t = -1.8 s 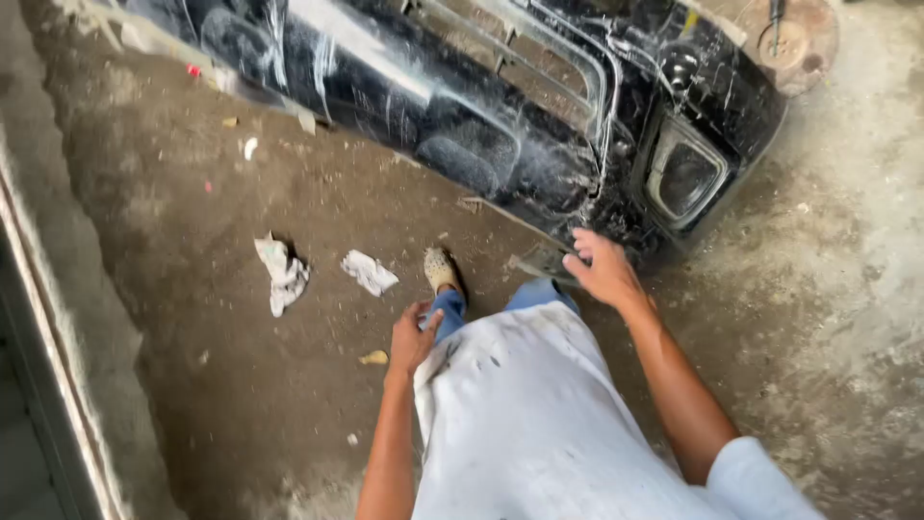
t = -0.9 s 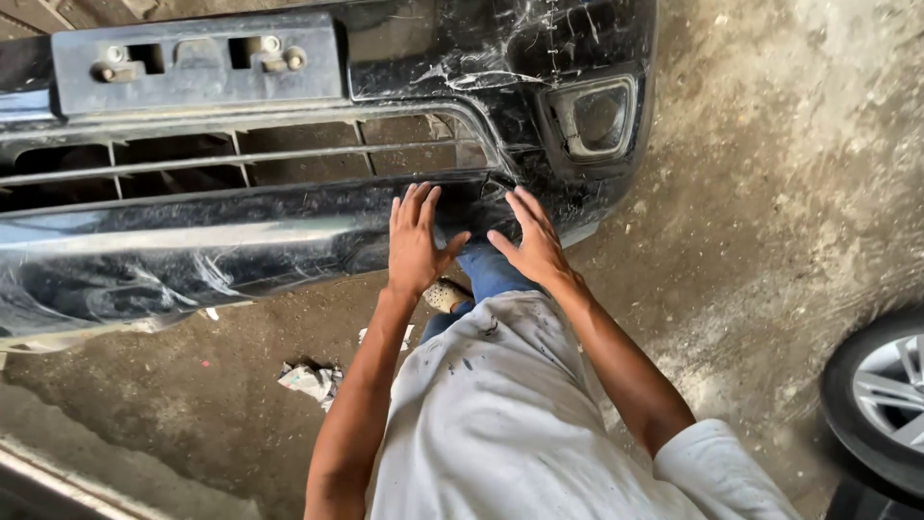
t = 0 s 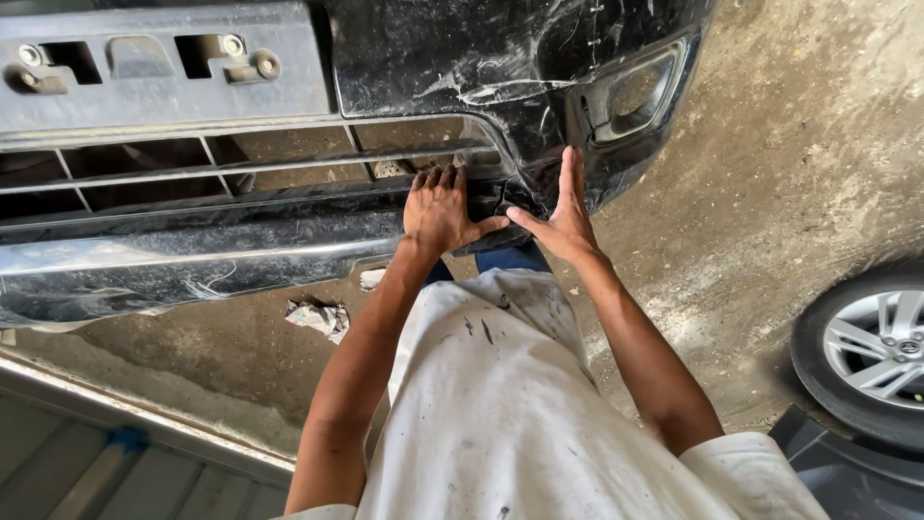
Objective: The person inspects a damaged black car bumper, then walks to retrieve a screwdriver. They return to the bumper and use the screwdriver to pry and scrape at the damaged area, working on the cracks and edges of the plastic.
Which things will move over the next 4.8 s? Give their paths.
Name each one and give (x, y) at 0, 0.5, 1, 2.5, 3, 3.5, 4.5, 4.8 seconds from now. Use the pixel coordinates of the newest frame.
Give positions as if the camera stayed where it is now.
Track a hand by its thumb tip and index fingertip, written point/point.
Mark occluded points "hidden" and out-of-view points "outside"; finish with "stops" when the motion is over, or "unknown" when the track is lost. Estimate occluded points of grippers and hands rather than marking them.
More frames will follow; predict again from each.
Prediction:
left hand: (509, 227)/(459, 159) (509, 216)/(463, 163) (478, 252)/(460, 160) (507, 249)/(470, 164) (511, 238)/(489, 169) (511, 238)/(488, 170) (530, 231)/(477, 160) (531, 227)/(488, 160)
right hand: (510, 215)/(575, 146) (510, 212)/(581, 137) (512, 230)/(528, 186) (521, 262)/(510, 198) (526, 254)/(511, 198) (516, 219)/(580, 133) (514, 190)/(591, 120) (513, 192)/(590, 120)

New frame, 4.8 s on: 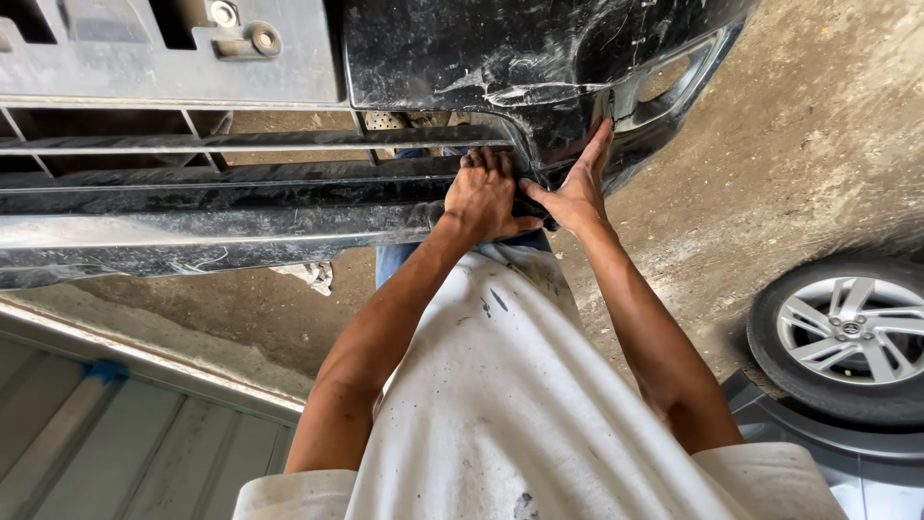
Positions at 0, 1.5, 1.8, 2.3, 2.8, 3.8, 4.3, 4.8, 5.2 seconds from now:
left hand: (540, 230)/(501, 151) (539, 221)/(503, 147) (542, 223)/(508, 148) (538, 215)/(496, 154) (520, 237)/(502, 171) (529, 211)/(506, 185) (528, 208)/(506, 183) (529, 207)/(508, 182) (545, 219)/(482, 150)
right hand: (523, 185)/(615, 118) (524, 180)/(599, 183) (524, 180)/(600, 180) (520, 178)/(601, 179) (519, 177)/(601, 179) (519, 176)/(600, 183) (529, 187)/(600, 180) (531, 185)/(546, 178) (530, 191)/(541, 178)

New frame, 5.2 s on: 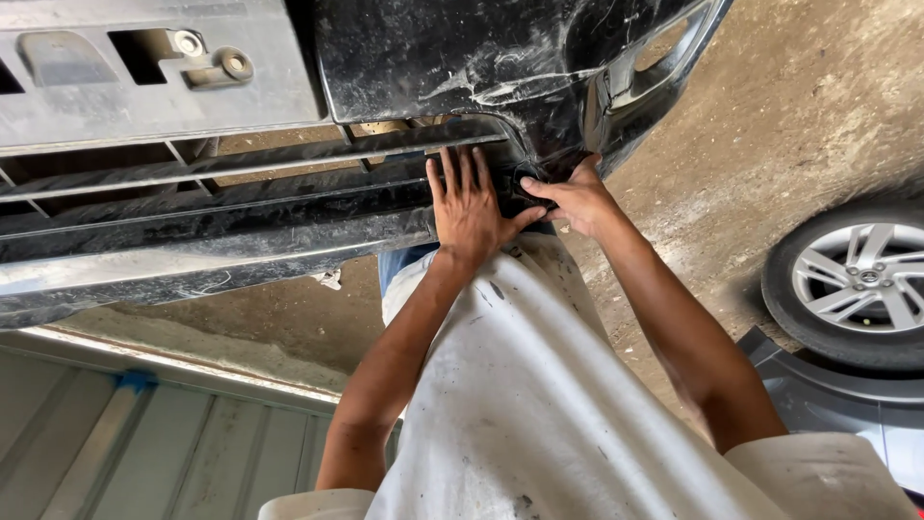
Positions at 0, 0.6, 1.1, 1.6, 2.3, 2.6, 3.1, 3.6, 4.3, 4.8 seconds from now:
left hand: (544, 214)/(473, 147) (542, 205)/(471, 144) (543, 205)/(483, 138) (540, 208)/(494, 137) (514, 173)/(492, 143) (518, 165)/(510, 145) (524, 219)/(514, 175) (570, 298)/(561, 264) (657, 300)/(643, 278) (770, 222)/(755, 190)
right hand: (527, 183)/(537, 166) (523, 182)/(551, 163) (624, 96)/(618, 87) (598, 102)/(603, 84) (596, 102)/(603, 84) (567, 159)/(597, 126) (522, 280)/(544, 252) (617, 298)/(628, 268) (728, 297)/(742, 269) (839, 212)/(850, 180)

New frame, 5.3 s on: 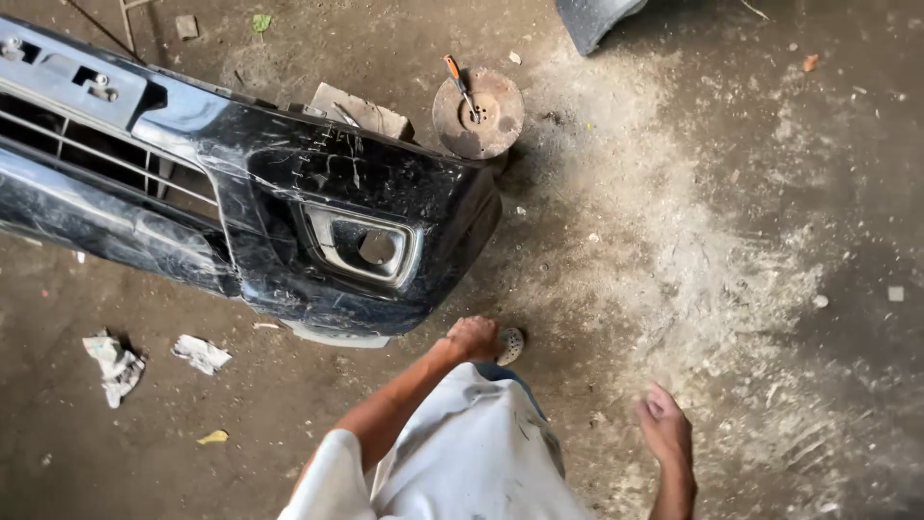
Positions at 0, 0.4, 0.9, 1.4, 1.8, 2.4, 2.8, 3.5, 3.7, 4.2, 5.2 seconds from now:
left hand: (503, 346)/(490, 337) (574, 294)/(564, 277) (615, 128)/(603, 127) (620, 0)/(600, 4) outside outside outside outside outside outside outside
right hand: (635, 399)/(654, 388) (593, 287)/(598, 264) (676, 113)/(681, 101) outside outside outside outside outside outside outside outside

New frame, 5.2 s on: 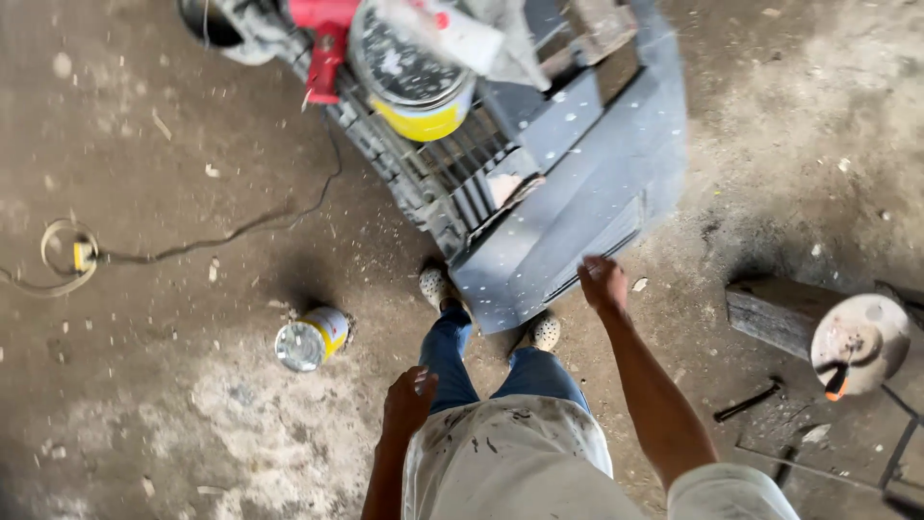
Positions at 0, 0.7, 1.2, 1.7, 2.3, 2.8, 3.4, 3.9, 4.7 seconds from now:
left hand: (434, 375)/(423, 368) (637, 438)/(628, 410) (591, 470)/(587, 442) (613, 467)/(608, 444) (743, 481)/(728, 461) (762, 485)/(737, 467) (768, 482)/(744, 462) outside outside
right hand: (583, 263)/(586, 257) (648, 497)/(650, 494) outside outside outside outside outside outside outside

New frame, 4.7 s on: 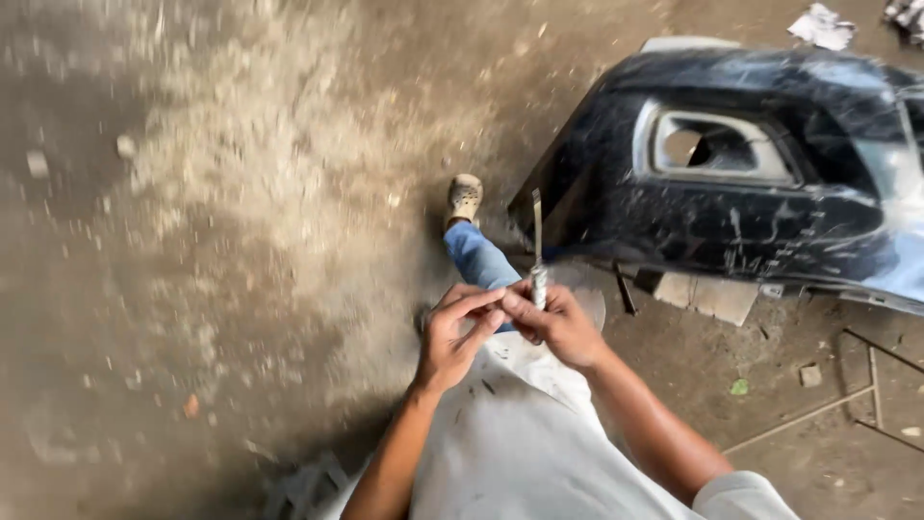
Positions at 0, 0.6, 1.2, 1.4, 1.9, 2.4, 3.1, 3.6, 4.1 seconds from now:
thin screwdriver with whitish handle: (539, 269) outside outside outside (892, 174) (873, 180) stops
left hand: (498, 316)/(500, 291) outside outside outside outside outside outside outside outside
right hand: (512, 298)/(505, 312) outside outside outside (918, 137)/(892, 147) (912, 135)/(891, 141) stops

